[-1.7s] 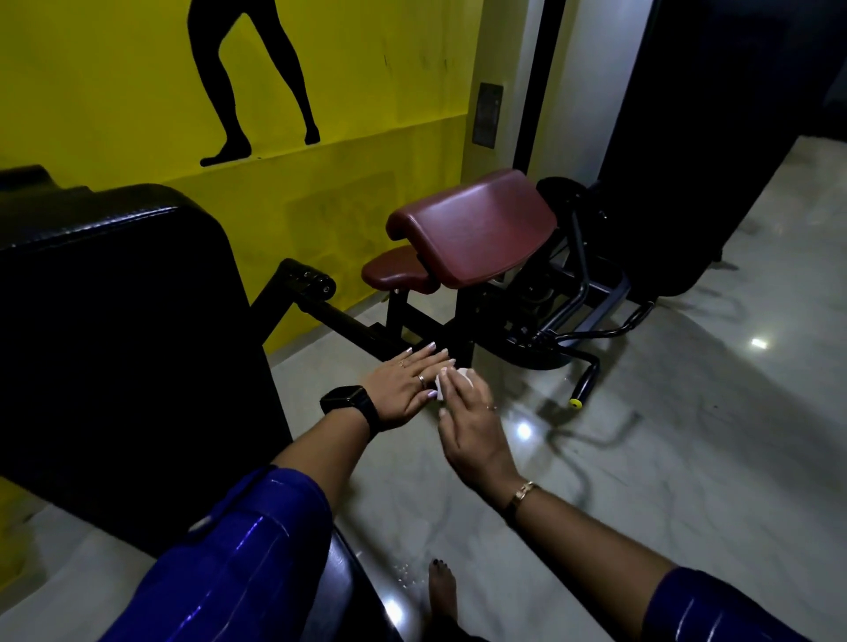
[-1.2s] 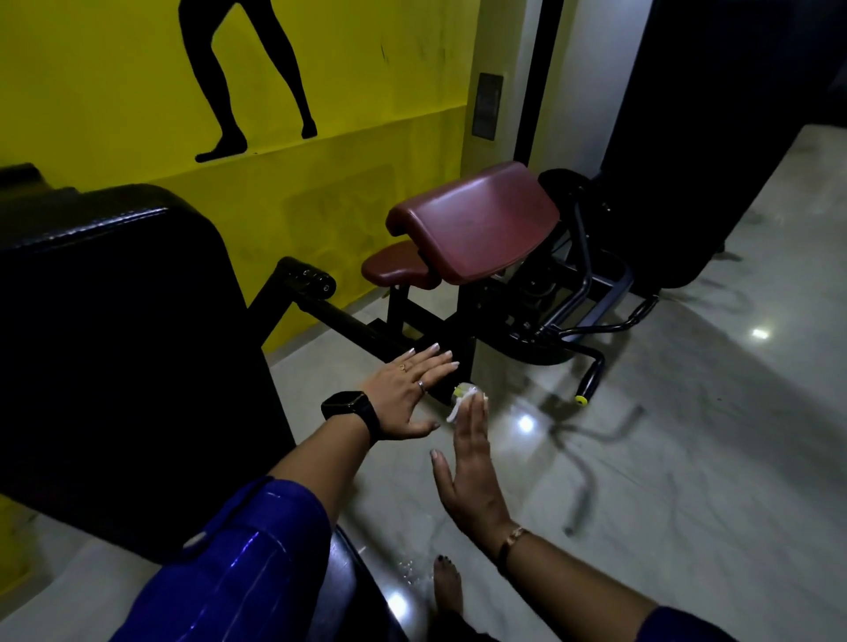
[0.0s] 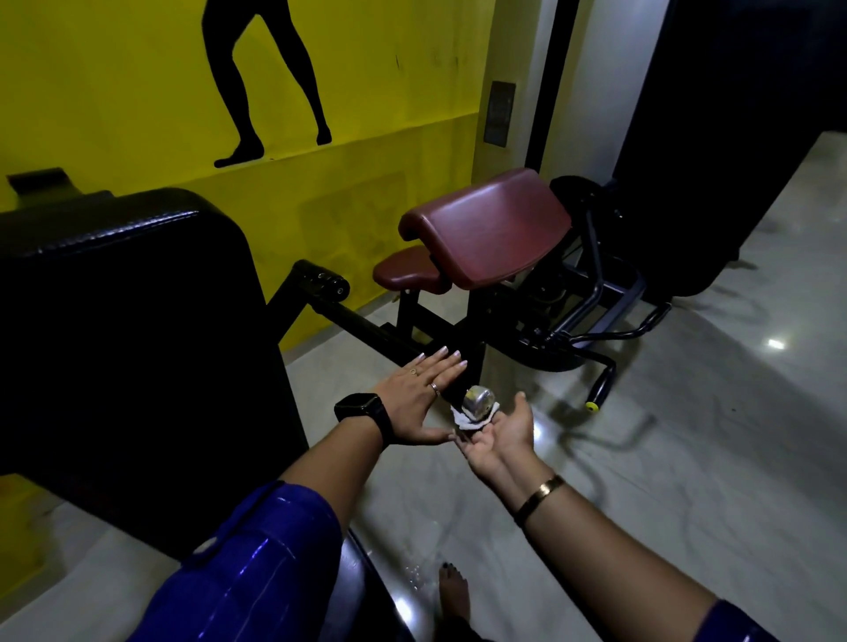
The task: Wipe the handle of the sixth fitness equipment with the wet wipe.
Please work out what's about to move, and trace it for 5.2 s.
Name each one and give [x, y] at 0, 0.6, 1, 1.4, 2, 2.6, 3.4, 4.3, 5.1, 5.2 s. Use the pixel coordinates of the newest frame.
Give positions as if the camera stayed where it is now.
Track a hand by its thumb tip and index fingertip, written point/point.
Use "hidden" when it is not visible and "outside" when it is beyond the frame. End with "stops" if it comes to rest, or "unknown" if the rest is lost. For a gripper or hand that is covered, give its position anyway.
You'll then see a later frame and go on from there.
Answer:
white wet wipe: [472, 418] [476, 397] [477, 378] [455, 376] [449, 365] [442, 354] [423, 356] [412, 347] [423, 367] [424, 361]
left hand: [458, 432]/[462, 357] [455, 436]/[461, 356] [448, 428]/[461, 355] [421, 410]/[447, 345] [398, 398]/[421, 336] [419, 354]/[422, 329] [412, 338]/[420, 326] [408, 337]/[418, 327] [408, 339]/[415, 319] [408, 339]/[413, 317]
right hand: [516, 391]/[471, 392] [451, 442]/[464, 395] [447, 407]/[475, 366] [445, 390]/[456, 368] [440, 391]/[443, 366] [436, 356]/[442, 367] [430, 361]/[420, 357] [423, 344]/[420, 351] [440, 395]/[430, 394] [438, 353]/[417, 353]

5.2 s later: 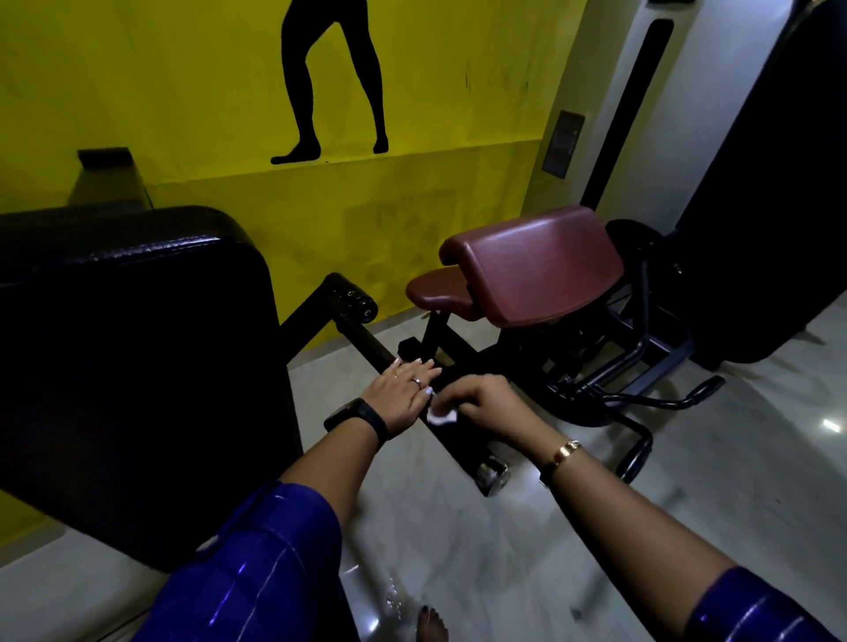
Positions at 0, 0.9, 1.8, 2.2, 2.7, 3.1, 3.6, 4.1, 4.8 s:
white wet wipe: [441, 416] [468, 389] [393, 367] [348, 312] [347, 337] [386, 370] [422, 405] [391, 367] [447, 431]
left hand: [427, 383]/[438, 359] [418, 378]/[423, 349] [375, 349]/[371, 324] [339, 322]/[340, 322] [321, 323]/[336, 327] [376, 348]/[376, 331] [400, 360]/[401, 345] [383, 353]/[396, 342] [409, 381]/[413, 349]
right hand: [457, 410]/[434, 406] [472, 384]/[456, 382] [393, 367]/[398, 378] [365, 324]/[346, 307] [357, 342]/[346, 339] [398, 382]/[378, 372] [445, 418]/[423, 418] [397, 375]/[393, 376] [477, 473]/[470, 472]

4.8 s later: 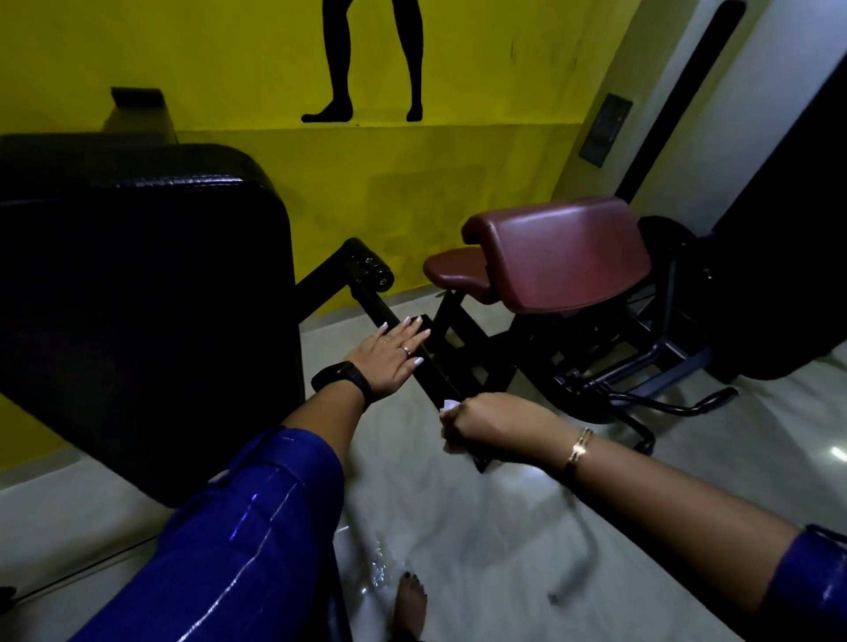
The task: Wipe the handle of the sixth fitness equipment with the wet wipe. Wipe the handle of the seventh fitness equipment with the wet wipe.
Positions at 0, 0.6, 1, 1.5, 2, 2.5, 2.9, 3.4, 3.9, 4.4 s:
white wet wipe: [450, 406] [431, 361] [484, 400] [431, 380] [440, 397] [496, 450] [513, 454] [487, 406] [451, 450] outside
left hand: [417, 353]/[425, 322] [426, 364]/[433, 331] [428, 367]/[438, 338] [426, 371]/[435, 339] [421, 371]/[435, 341] [479, 453]/[499, 403] [480, 430]/[482, 409] [499, 398]/[493, 384] [427, 411]/[433, 426] outside
right hand: [475, 450]/[468, 448] [458, 380]/[433, 355] [508, 401]/[477, 393] [443, 391]/[430, 380] [447, 420]/[437, 403] [499, 462]/[489, 444] [534, 485]/[509, 452] [501, 428]/[498, 398] [486, 466]/[467, 448] outside

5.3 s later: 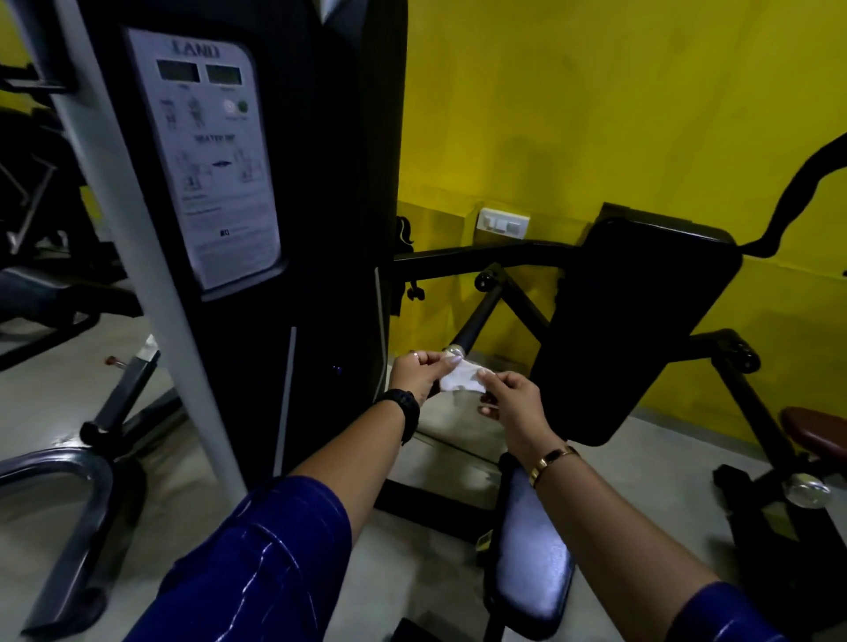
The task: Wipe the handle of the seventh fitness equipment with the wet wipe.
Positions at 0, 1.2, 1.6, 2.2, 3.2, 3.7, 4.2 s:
white wet wipe: [463, 377] [445, 341] [442, 335] [448, 341] [460, 325] [465, 318] [468, 316]
left hand: [457, 363]/[452, 363] [426, 316]/[451, 342] [424, 316]/[457, 345] [441, 340]/[459, 341] [466, 349]/[452, 305] [469, 354]/[466, 314] [473, 360]/[471, 347]
right hand: [478, 372]/[483, 385] [471, 373]/[449, 360] [465, 372]/[443, 348] [479, 368]/[452, 338] [479, 348]/[465, 320] stops

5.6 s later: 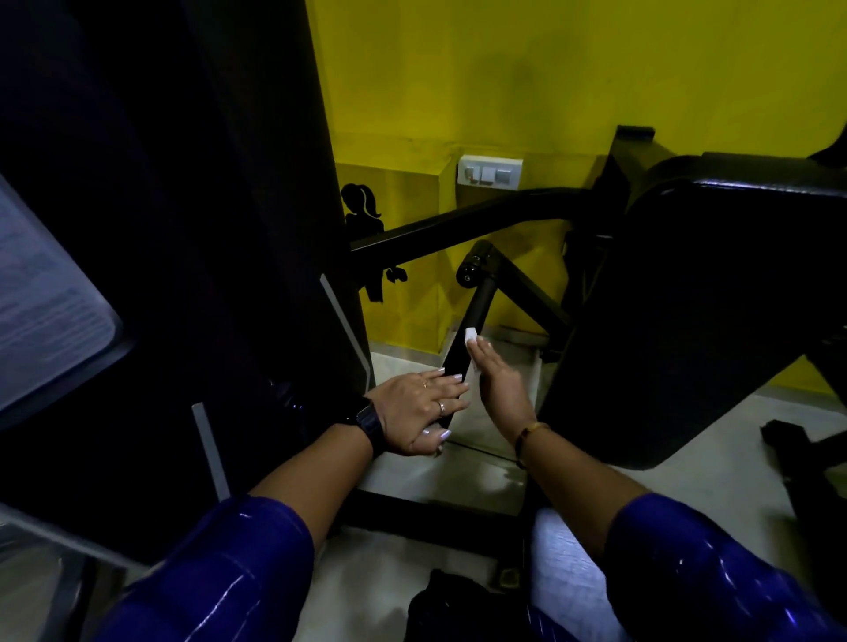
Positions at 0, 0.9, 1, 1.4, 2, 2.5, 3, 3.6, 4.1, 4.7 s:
white wet wipe: [470, 336] [467, 331] [454, 326] [464, 306] [480, 302] [491, 273] [470, 318] [452, 353] [454, 347] [434, 386]
left hand: [451, 426]/[456, 402] [455, 434]/[477, 388] [461, 421]/[477, 387] [472, 377]/[470, 360] [480, 355]/[486, 343] [475, 353]/[481, 343] [475, 363]/[473, 350] [449, 400]/[448, 389] [443, 404]/[448, 352] [417, 365]/[432, 370]
right hand: [496, 379]/[472, 337] [480, 362]/[464, 330] [474, 358]/[455, 326] [478, 334]/[467, 305] [490, 337]/[483, 306] [510, 314]/[492, 278] [487, 363]/[470, 324] [476, 389]/[459, 351] [460, 380]/[454, 349] [461, 430]/[437, 387]

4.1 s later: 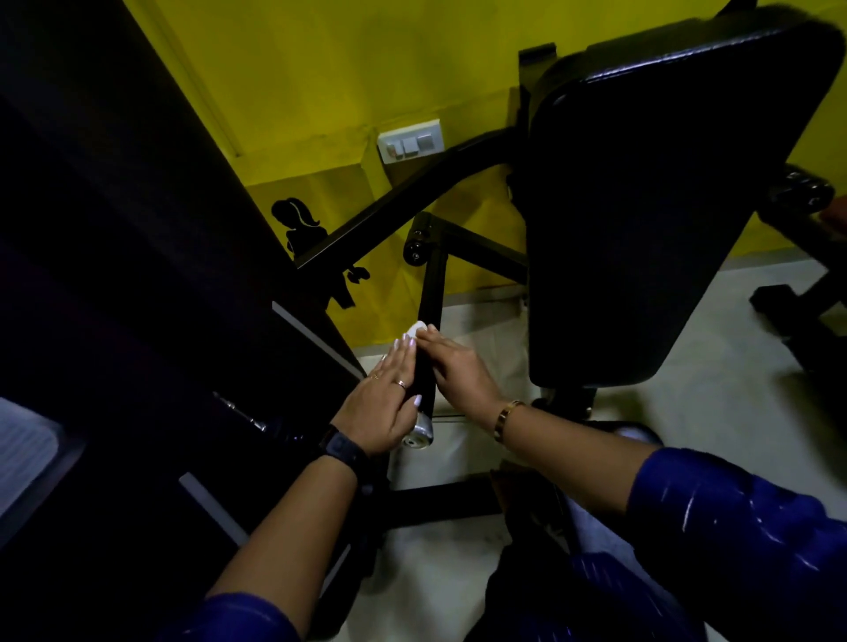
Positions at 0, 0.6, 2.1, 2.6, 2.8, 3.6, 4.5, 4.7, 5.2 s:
white wet wipe: [416, 330] [407, 375] [385, 413] [391, 430] [401, 425] [419, 373] [452, 327] [441, 336] [418, 319]
left hand: [418, 391]/[408, 338] [380, 362]/[402, 359] [342, 385]/[397, 379] [348, 386]/[399, 382] [356, 383]/[400, 376] [435, 449]/[454, 417] [446, 418]/[453, 387] [454, 414]/[453, 400] [454, 414]/[455, 396]
right hand: [433, 359]/[417, 332] [448, 409]/[408, 376] [410, 436]/[387, 428] [425, 464]/[395, 448] [446, 446]/[395, 431] [450, 404]/[422, 368] [454, 337]/[442, 313] [447, 350]/[432, 327] [463, 331]/[418, 311]

